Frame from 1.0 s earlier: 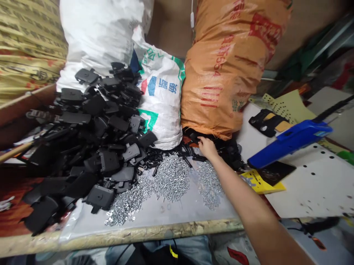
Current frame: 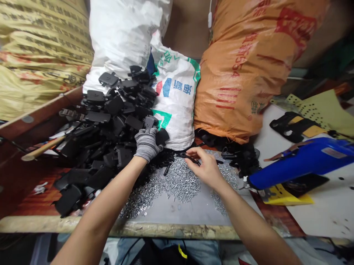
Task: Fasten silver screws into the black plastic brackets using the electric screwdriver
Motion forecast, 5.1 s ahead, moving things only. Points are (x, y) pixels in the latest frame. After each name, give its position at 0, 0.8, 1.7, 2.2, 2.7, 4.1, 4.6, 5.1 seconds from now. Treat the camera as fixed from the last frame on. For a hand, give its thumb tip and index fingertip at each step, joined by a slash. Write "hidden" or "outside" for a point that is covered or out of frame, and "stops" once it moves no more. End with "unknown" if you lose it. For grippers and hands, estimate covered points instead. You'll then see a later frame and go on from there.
blue electric screwdriver: (304, 162) (304, 162) (304, 162) (304, 162) (287, 148) (239, 176) (278, 175) (278, 175)
black plastic bracket plate: (161, 137) (180, 177) (183, 201) (191, 203) (189, 202) (188, 199) hidden hidden
black plastic clamp piece: hidden hidden hidden hidden hidden hidden (195, 159) (215, 181)
small black plastic lever: (191, 158) (187, 178) (196, 210) (204, 210) (202, 207) hidden hidden hidden
left hand: (162, 146)/(157, 133) (182, 192)/(172, 177) (190, 206)/(189, 199) (197, 207)/(197, 200) (195, 206)/(193, 199) (194, 203)/(184, 187) unknown
right hand: (187, 159)/(187, 155) (191, 186)/(187, 174) (217, 195)/(213, 195) (205, 196)/(202, 197) (261, 154)/(277, 147) (208, 181)/(210, 168) (200, 147)/(200, 141) (201, 165)/(200, 168)

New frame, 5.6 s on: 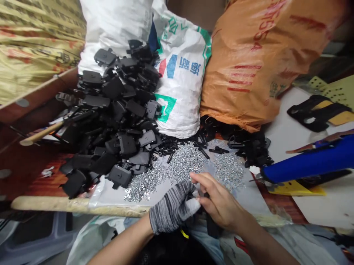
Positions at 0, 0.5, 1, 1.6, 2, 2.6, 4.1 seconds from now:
blue electric screwdriver: (313, 162) (313, 162) (313, 162) (313, 162) (313, 162) (313, 162) (309, 154)
black plastic bracket plate: hidden (174, 210) (150, 197) (165, 187) (167, 194) (173, 189) (184, 189)
black plastic clamp piece: (212, 223) (181, 223) (165, 197) (174, 203) (179, 206) (183, 202) (203, 193)
left hand: (202, 198)/(204, 199) (175, 199)/(178, 193) (155, 203)/(155, 193) (173, 188)/(170, 176) (176, 199)/(175, 186) (179, 191)/(174, 187) (195, 189)/(189, 188)
right hand: (199, 199)/(188, 174) (176, 196)/(167, 184) (175, 177)/(172, 179) (174, 182)/(170, 181) (175, 191)/(170, 189) (180, 186)/(176, 186) (266, 151)/(279, 143)

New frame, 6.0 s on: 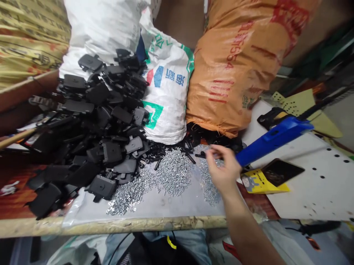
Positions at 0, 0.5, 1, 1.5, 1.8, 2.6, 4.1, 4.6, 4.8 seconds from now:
black plastic bracket plate: (134, 145) (134, 145) (132, 147) (151, 165) (165, 174) (175, 192) (178, 178) stops
small black plastic lever: hidden hidden hidden hidden hidden hidden (182, 179) (189, 176) (187, 178)
right hand: (209, 154)/(212, 150) (192, 157)/(189, 152) (139, 151)/(139, 152) (165, 165)/(161, 158) (178, 183)/(174, 170) (189, 198)/(184, 190) (183, 186)/(180, 177) (191, 185)/(187, 173) (190, 185)/(186, 174)

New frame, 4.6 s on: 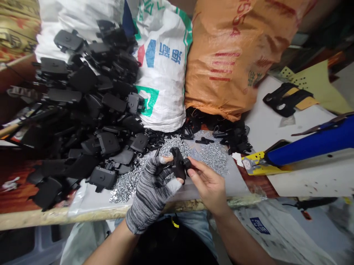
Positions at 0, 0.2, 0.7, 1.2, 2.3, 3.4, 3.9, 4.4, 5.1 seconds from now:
blue electric screwdriver: (315, 144) (315, 144) (315, 144) (315, 144) (299, 137) (220, 160) (241, 147) (280, 124) (280, 124)
black plastic bracket plate: (178, 165) (177, 166) (174, 174) (176, 176) (177, 181) (174, 184) (177, 181) (179, 180) (180, 178)
black plastic clamp piece: hidden hidden hidden hidden hidden hidden hidden (190, 132) (200, 187)
small black plastic lever: (188, 163) (186, 165) (180, 170) hidden (190, 184) hidden (191, 186) hidden hidden
left hand: (180, 179)/(169, 162) (181, 182)/(168, 163) (177, 181)/(166, 164) (180, 188)/(180, 174) (183, 184)/(180, 179) (182, 184)/(180, 180) (183, 183)/(176, 171) (178, 156)/(183, 152) (182, 171)/(185, 173)
right hand: (190, 172)/(186, 160) (189, 172)/(185, 161) (186, 176)/(179, 168) (188, 189)/(176, 181) (269, 137)/(285, 125) (185, 174)/(186, 159) (204, 152)/(208, 142) (193, 122)/(194, 121) (189, 162)/(185, 154)

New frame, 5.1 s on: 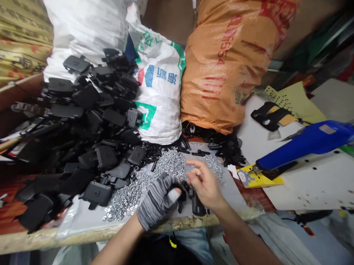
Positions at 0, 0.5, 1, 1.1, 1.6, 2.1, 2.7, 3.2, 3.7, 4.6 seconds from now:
black plastic bracket plate: (178, 193) (179, 211) (170, 204) (169, 203) (162, 197) (163, 196) (165, 204) (121, 189) (135, 197) (163, 213)
black plastic clamp piece: (198, 202) (193, 229) (186, 211) (184, 208) (179, 195) (173, 192) (154, 189) (139, 186) (143, 185) (171, 188)
left hand: (179, 185)/(182, 188) (187, 210)/(191, 202) unknown
right hand: (186, 176)/(182, 168) (183, 205)/(178, 182) (173, 249)/(165, 200) (183, 240)/(171, 196) (190, 187)/(188, 189) (182, 185)/(176, 185) (170, 197)/(167, 195) (160, 193)/(157, 195) (159, 190)/(156, 191) (178, 212)/(179, 210)

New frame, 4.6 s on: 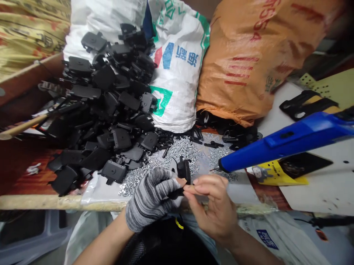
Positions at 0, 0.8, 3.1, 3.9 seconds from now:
blue electric screwdriver: (288, 141) (327, 132) (310, 149) (310, 149)
black plastic bracket plate: (176, 192) (183, 199) hidden hidden
black plastic bracket plate: (149, 141) (149, 141) (149, 141) (173, 156)
black plastic clamp piece: (184, 172) (194, 181) hidden hidden
left hand: (180, 199)/(183, 182) (188, 201)/(189, 194) (129, 187)/(126, 190) (174, 170)/(164, 153)
right hand: (190, 194)/(194, 191) (286, 131)/(319, 127) (198, 136)/(197, 135) (186, 165)/(181, 154)

